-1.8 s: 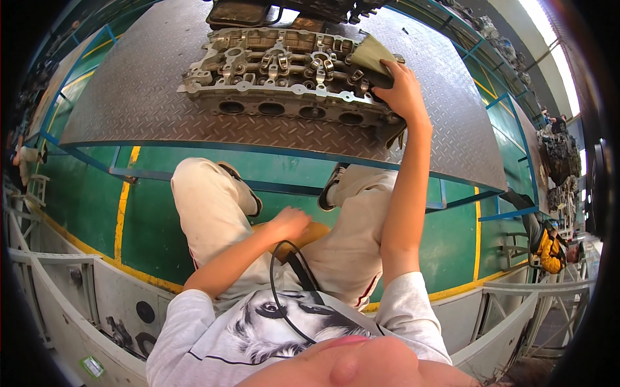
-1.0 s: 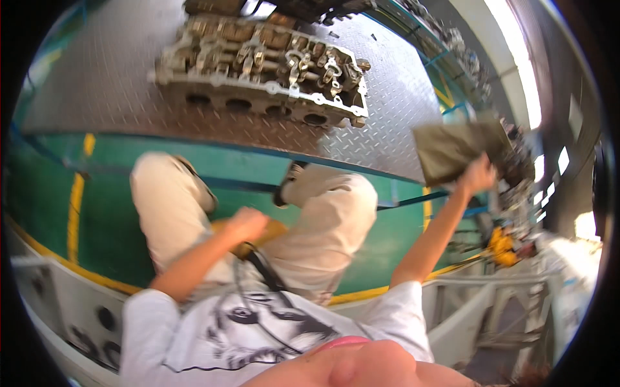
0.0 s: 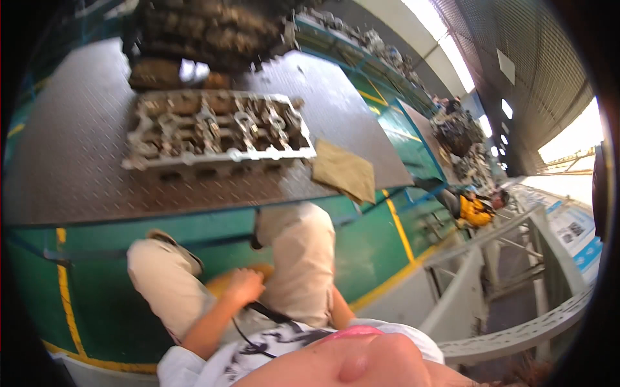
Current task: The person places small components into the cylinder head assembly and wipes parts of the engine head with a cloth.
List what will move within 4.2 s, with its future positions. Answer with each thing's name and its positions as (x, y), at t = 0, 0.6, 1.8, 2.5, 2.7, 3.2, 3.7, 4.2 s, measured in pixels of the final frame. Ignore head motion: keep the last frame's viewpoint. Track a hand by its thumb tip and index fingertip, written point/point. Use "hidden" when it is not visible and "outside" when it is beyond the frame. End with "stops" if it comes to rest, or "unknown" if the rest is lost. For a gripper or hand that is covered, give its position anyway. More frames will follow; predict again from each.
left hand: (264, 288)/(257, 281) (249, 275)/(242, 272) (209, 245)/(203, 237) (202, 252)/(197, 247) stops
right hand: (320, 258)/(323, 256) (352, 221)/(351, 226) (329, 80)/(335, 76) (235, 137)/(241, 125) (237, 135)/(241, 126) (238, 137)/(239, 127) (236, 134)/(237, 124) (236, 132)/(234, 126)

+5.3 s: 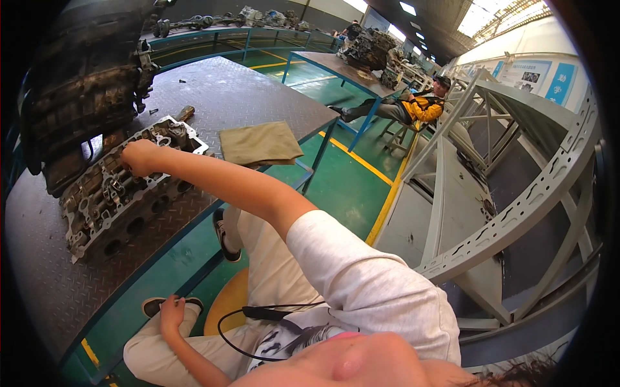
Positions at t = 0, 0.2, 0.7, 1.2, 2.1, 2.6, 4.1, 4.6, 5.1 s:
left hand: (182, 299)/(176, 296) (182, 299)/(177, 297) (182, 299)/(176, 297) (182, 299)/(176, 297) (184, 302)/(178, 301) (185, 304)/(179, 301) (137, 256)/(135, 253) (80, 245)/(70, 236) (72, 237)/(63, 234)
right hand: (136, 172)/(131, 170) (136, 172)/(133, 167) (138, 174)/(136, 164) (136, 172)/(136, 163) (136, 177)/(136, 166) (136, 178)/(137, 165) (135, 172)/(133, 168) (151, 157)/(150, 149) (155, 149)/(154, 143)

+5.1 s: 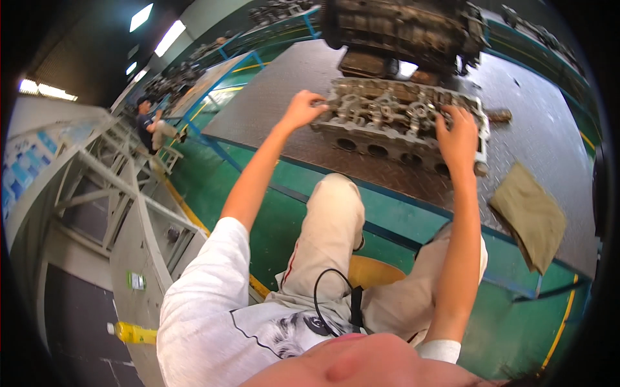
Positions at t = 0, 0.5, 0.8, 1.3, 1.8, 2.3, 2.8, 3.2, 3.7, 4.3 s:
left hand: (328, 109)/(323, 101) (342, 112)/(335, 102) (340, 108)/(335, 102) (320, 110)/(318, 106) (319, 110)/(314, 108) (320, 109)/(315, 105) (319, 109)/(317, 104) (317, 109)/(317, 100) (318, 110)/(315, 107) (320, 109)/(316, 108)
right hand: (443, 116)/(447, 110) (419, 117)/(425, 106) (419, 119)/(426, 107) (413, 118)/(419, 108) stops

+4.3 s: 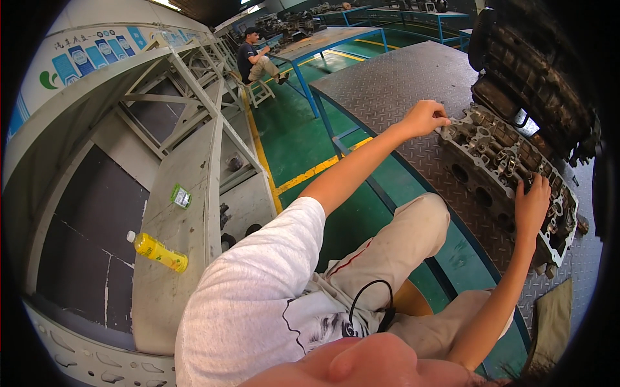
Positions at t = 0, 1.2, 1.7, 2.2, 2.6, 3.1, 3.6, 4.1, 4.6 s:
left hand: (448, 123)/(444, 120) (467, 127)/(462, 108) (468, 131)/(464, 108) (465, 123)/(464, 103) (467, 123)/(464, 103) (466, 119)/(464, 102) (474, 130)/(473, 124) (488, 152)/(478, 134) (485, 151)/(475, 128)
right hand: (526, 181)/(536, 173) (519, 171)/(528, 165) (338, 290)/(383, 261) (402, 348)/(390, 309) (370, 338)/(390, 293) (370, 282)/(398, 258) (540, 180)/(547, 173) (547, 183)/(553, 175) (537, 176)/(542, 168)

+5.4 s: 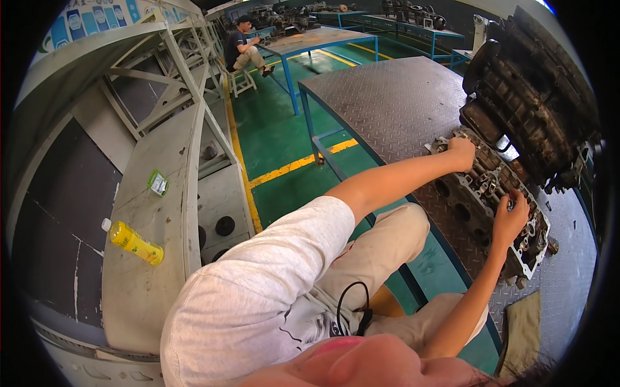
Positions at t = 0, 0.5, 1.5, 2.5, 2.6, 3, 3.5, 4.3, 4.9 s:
left hand: (466, 167)/(464, 157) (467, 164)/(466, 158) (455, 153)/(457, 153) stops

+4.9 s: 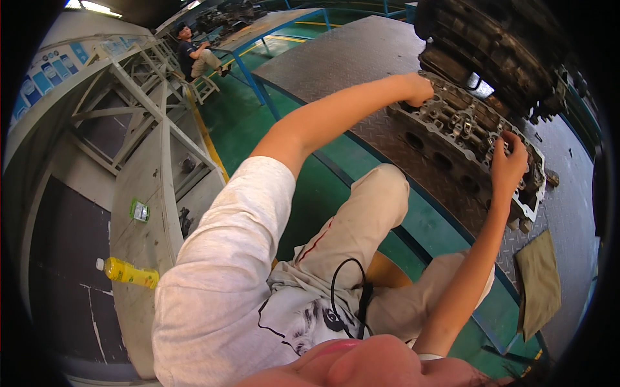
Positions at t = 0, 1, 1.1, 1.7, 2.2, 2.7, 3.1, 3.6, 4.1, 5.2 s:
left hand: (418, 103)/(420, 100) (432, 109)/(433, 104) (432, 111)/(432, 106) (453, 112)/(448, 105) (477, 129)/(469, 114) (476, 137)/(475, 126) (474, 139)/(473, 125) (475, 137)/(471, 125) (474, 134)/(469, 116) (477, 140)/(476, 122)
right hand: (501, 137)/(505, 132) (497, 145)/(503, 139) (494, 146)/(501, 139) (487, 144)/(497, 137) (591, 199)/(597, 204) (497, 142)/(503, 134) (488, 148)/(494, 136) (492, 145)/(497, 137) (497, 142)/(501, 138) (493, 138)/(495, 137)

